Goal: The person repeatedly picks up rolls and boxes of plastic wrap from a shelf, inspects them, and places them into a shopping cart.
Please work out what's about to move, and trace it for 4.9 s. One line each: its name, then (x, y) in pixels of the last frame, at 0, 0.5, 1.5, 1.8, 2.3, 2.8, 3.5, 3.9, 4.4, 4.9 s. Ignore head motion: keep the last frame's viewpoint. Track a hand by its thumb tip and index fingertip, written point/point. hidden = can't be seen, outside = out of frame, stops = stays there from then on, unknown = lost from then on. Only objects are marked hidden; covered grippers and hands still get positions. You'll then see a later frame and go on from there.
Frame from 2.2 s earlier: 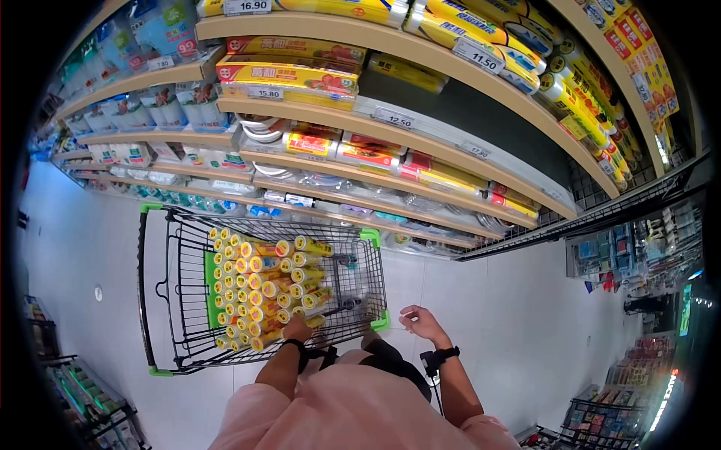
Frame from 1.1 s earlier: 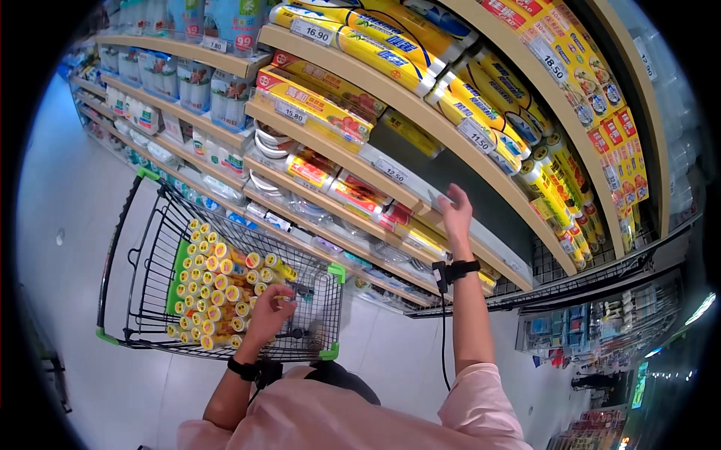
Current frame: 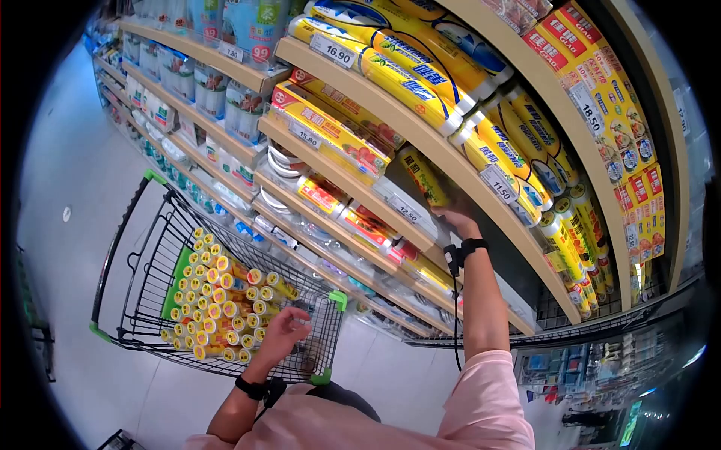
yellow plastic wrap roll: (425, 178) (446, 219) (345, 340) (342, 343) (327, 346) (332, 367) (308, 344) (312, 352) (311, 332) (292, 323)
left hand: (309, 330)/(306, 319) (280, 327)/(279, 334) (293, 323)/(295, 290) (293, 345)/(293, 302) (318, 370)/(316, 328) (339, 395)/(331, 360) (268, 312)/(267, 298) (281, 326)/(298, 339) (222, 329)/(228, 329) (205, 331)/(208, 331)
right hand: (434, 210)/(445, 194) (480, 240)/(468, 244) (400, 350)/(394, 336) (399, 344)/(403, 322) (376, 328)/(371, 308) (367, 327)/(352, 317) (340, 363)/(364, 329) (316, 364)/(345, 334) (309, 338)/(327, 319) (290, 329)/(300, 316)

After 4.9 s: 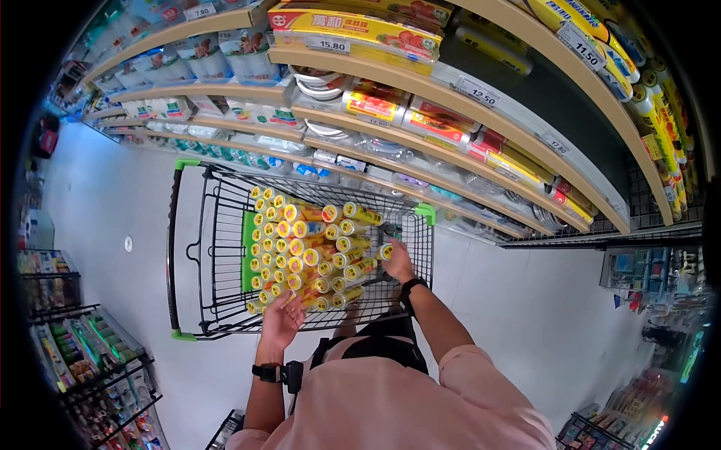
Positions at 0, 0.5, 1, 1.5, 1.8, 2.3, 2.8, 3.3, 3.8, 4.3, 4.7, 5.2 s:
yellow plastic wrap roll: (381, 253) (365, 254) stops
yellow plastic wrap roll: (493, 48) (493, 48) (493, 48) (493, 48) (493, 48) (493, 48) (493, 49) (527, 67) (485, 231) (443, 325) (483, 342) (515, 353)
left hand: (285, 294)/(289, 292) (291, 294)/(294, 292) (308, 279)/(314, 276) (339, 266)/(341, 268) (352, 251)/(353, 255) (366, 248)/(371, 251) (361, 245)/(364, 247) (353, 242)/(358, 246) (353, 241)/(375, 213) (413, 324)/(404, 274) (452, 349)/(450, 305) (460, 327)/(453, 319)
right hand: (380, 260)/(388, 242) (361, 268)/(363, 246) (395, 268)/(398, 255) (497, 221)/(498, 212) (565, 126)/(559, 117) (546, 60)/(534, 57) (524, 63)/(527, 63) (557, 84)/(541, 92) (535, 233)/(513, 225) (492, 292)/(479, 272) (509, 304)/(496, 288) (530, 344)/(532, 317)

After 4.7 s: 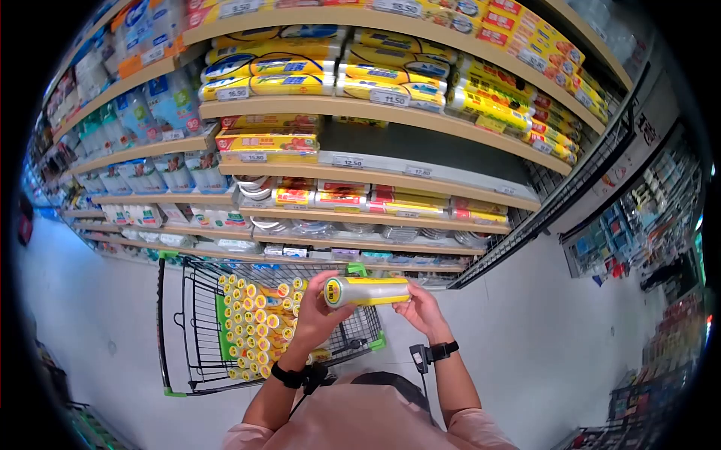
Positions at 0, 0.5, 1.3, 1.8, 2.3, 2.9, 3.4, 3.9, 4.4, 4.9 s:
yellow plastic wrap roll: (367, 291) (421, 308) (455, 326) (451, 327) (454, 325) (461, 351) (442, 347) (382, 346) (344, 332) (332, 332)
left hand: (354, 308)/(338, 275) (362, 299)/(360, 301) (397, 313)/(403, 319) (388, 318)/(403, 330) (414, 339)/(405, 313) (439, 352)/(428, 322) (407, 375)/(394, 347) (344, 360)/(337, 339) (274, 350)/(273, 342) (257, 354)/(257, 349)
right hand: (410, 286)/(397, 280) (441, 306)/(436, 289) (473, 327)/(471, 301) (466, 340)/(469, 303) (449, 342)/(459, 311) (453, 340)/(452, 305) (445, 337)/(448, 316) (408, 339)/(410, 318) (366, 332)/(373, 318) (335, 341)/(347, 330)

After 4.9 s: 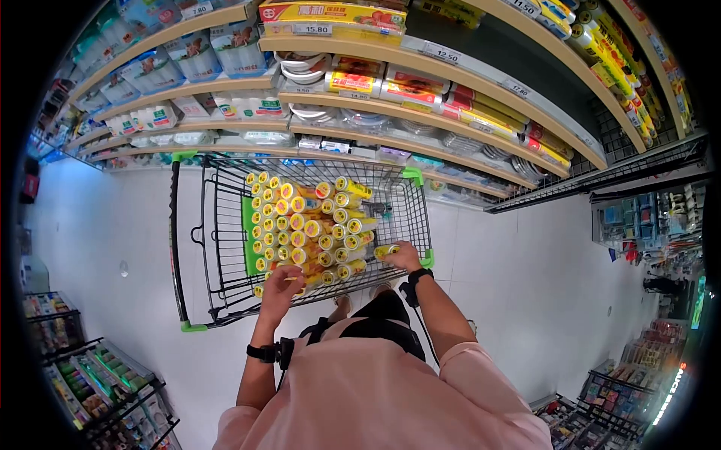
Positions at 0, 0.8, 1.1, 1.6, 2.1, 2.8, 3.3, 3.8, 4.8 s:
yellow plastic wrap roll: (388, 251) (361, 255) (361, 254) (360, 263) hidden hidden hidden hidden hidden
left hand: (301, 279)/(300, 272) (291, 280)/(290, 274) (296, 271)/(295, 267) (331, 256)/(329, 254) (392, 262)/(394, 250) (422, 273)/(420, 272) (381, 214)/(380, 212) (375, 188)/(378, 186) (372, 159)/(377, 159)
right hand: (382, 258)/(395, 244) (356, 262)/(358, 254) (366, 257)/(367, 250) (418, 249)/(416, 246) (475, 254)/(470, 247) (513, 212)/(511, 204) (532, 119)/(529, 109) (493, 35)/(493, 35) (473, 22)/(474, 25)

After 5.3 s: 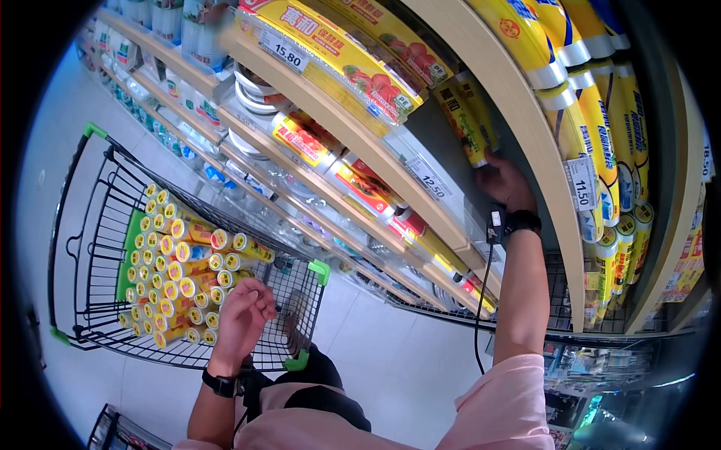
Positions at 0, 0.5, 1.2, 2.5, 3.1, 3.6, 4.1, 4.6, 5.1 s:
yellow plastic wrap roll: (462, 126) (481, 163) (411, 337) (426, 396) (443, 395) (443, 397) (433, 410) (418, 414) (389, 413)
left hand: (252, 292)/(258, 289) (233, 308)/(238, 304) (316, 361)/(325, 313) (422, 422)/(420, 402) (441, 440)/(452, 413) (443, 427)/(446, 402) outside/(473, 437) outside/(467, 448) outside
right hand: (487, 150)/(484, 151) (523, 188)/(504, 189) (472, 361)/(456, 338) (458, 409)/(464, 387) (466, 398)/(466, 379) (458, 413)/(480, 393) (447, 401)/(450, 379) (398, 405)/(423, 384) (361, 386)/(380, 363)

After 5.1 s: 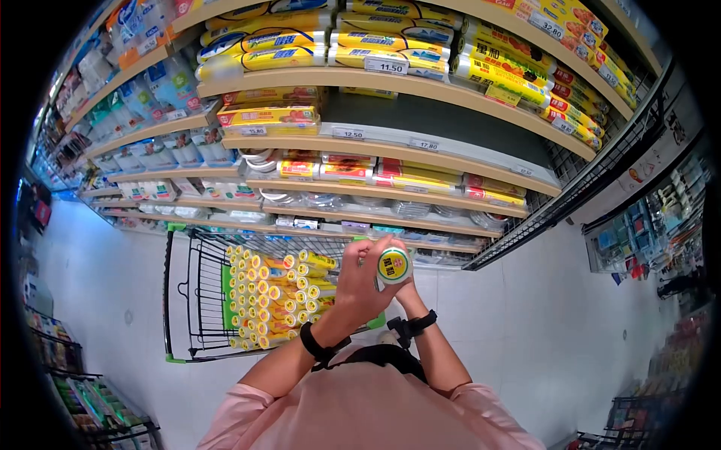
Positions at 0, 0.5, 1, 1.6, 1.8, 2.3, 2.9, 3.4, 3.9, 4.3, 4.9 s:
yellow plastic wrap roll: (393, 265) (325, 246) (303, 247) (267, 236) (265, 233) (261, 254) (292, 260) (320, 259) (309, 263) (303, 260) (303, 260)
left hand: (397, 279)/(388, 240) (346, 264)/(327, 223) (322, 263)/(307, 224) (287, 254)/(265, 217) (256, 226)/(256, 211) (272, 252)/(298, 269) (253, 284)/(272, 296) (257, 303)/(267, 309) (261, 310)/(266, 311) (264, 294)/(267, 297) (280, 258)/(287, 260)
right hand: (373, 260)/(382, 242) (339, 256)/(353, 230) (341, 241)/(361, 222) (339, 245)/(360, 211) (338, 250)/(358, 214) (301, 263)/(318, 221) (324, 268)/(334, 250) (336, 273)/(339, 256) (313, 278)/(318, 266) (324, 269)/(328, 265) (401, 151)/(401, 155)

